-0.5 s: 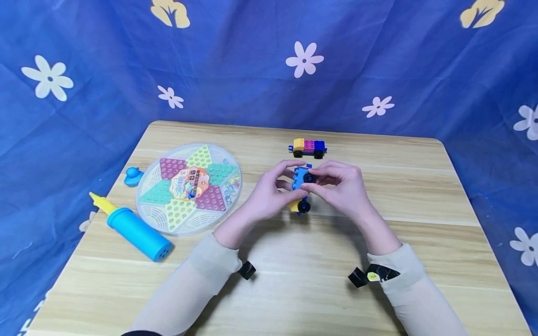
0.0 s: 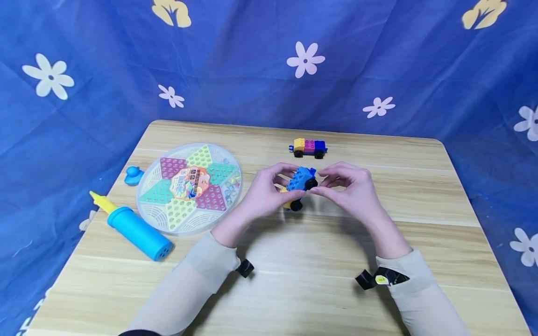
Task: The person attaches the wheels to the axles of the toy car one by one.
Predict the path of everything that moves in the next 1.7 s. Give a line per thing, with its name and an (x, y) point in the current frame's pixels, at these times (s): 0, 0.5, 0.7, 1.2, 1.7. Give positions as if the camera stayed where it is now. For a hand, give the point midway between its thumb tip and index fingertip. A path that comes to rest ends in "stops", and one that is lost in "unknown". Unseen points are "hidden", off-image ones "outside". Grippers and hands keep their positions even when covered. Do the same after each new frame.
blue and yellow block toy car: (299, 187) (302, 188) (304, 188) (307, 182) (310, 178)

